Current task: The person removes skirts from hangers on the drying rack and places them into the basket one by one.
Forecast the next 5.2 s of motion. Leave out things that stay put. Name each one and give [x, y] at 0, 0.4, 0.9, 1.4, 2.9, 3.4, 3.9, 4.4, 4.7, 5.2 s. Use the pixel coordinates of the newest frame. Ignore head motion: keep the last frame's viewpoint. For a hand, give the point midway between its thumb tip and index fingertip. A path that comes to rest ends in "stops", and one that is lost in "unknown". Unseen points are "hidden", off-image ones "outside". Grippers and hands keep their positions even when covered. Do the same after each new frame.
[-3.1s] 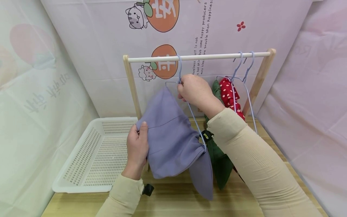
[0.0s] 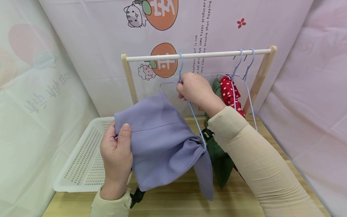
lavender skirt: [160, 141] [157, 141] [153, 142] [149, 142] [141, 140] [138, 140] [134, 141] [129, 142] [125, 143] [119, 153]
left hand: [131, 121] [126, 120] [120, 121] [113, 120] [93, 118] [87, 119] [80, 120] [72, 120] [67, 122] [59, 123]

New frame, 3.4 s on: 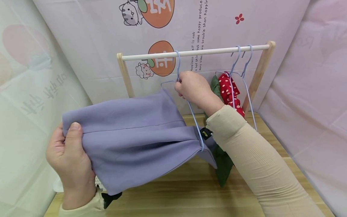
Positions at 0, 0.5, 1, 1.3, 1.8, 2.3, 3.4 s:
lavender skirt: [134, 140] [130, 141] [126, 143] [122, 144] [116, 154] [110, 155] [105, 162]
left hand: [82, 120] [75, 121] [67, 121] [62, 123] [54, 125] [50, 124] [40, 124]

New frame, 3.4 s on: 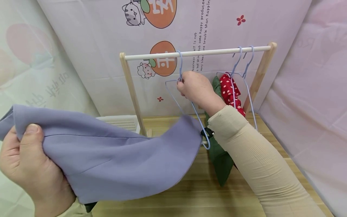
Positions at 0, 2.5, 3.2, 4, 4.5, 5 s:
lavender skirt: [107, 160] [101, 167] [106, 168] [113, 168] [117, 161] [113, 148]
left hand: [45, 121] [83, 95] [104, 104] [109, 112] [110, 109] [95, 90]

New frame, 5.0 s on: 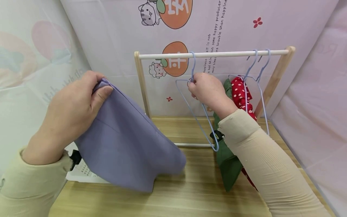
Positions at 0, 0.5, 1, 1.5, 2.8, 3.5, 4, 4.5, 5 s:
lavender skirt: [124, 143] [113, 128] [99, 122] [91, 112] [95, 108] [97, 123] [100, 108] [105, 108] [92, 129]
left hand: [110, 87] [89, 62] [73, 61] [71, 63] [73, 78] [75, 83] [81, 78] [88, 76] [73, 96]

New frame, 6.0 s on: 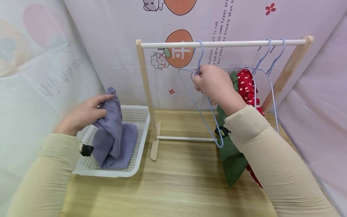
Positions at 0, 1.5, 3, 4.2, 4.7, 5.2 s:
lavender skirt: [113, 137] [119, 143] [124, 145] [107, 142] stops
left hand: [113, 104] [113, 143] [125, 150] [146, 101] [149, 92] [153, 89]

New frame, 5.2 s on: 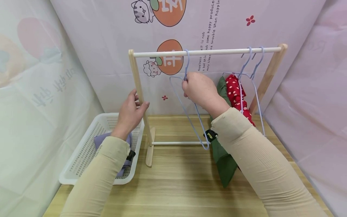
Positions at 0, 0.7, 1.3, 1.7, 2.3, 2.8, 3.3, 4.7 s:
light blue wire hanger: [191, 107] [189, 106] [183, 107] [178, 108] [173, 109] [172, 109] [171, 108] [164, 100]
right hand: [189, 85] [187, 85] [181, 86] [177, 86] [171, 87] [168, 87] [169, 88] [195, 81]

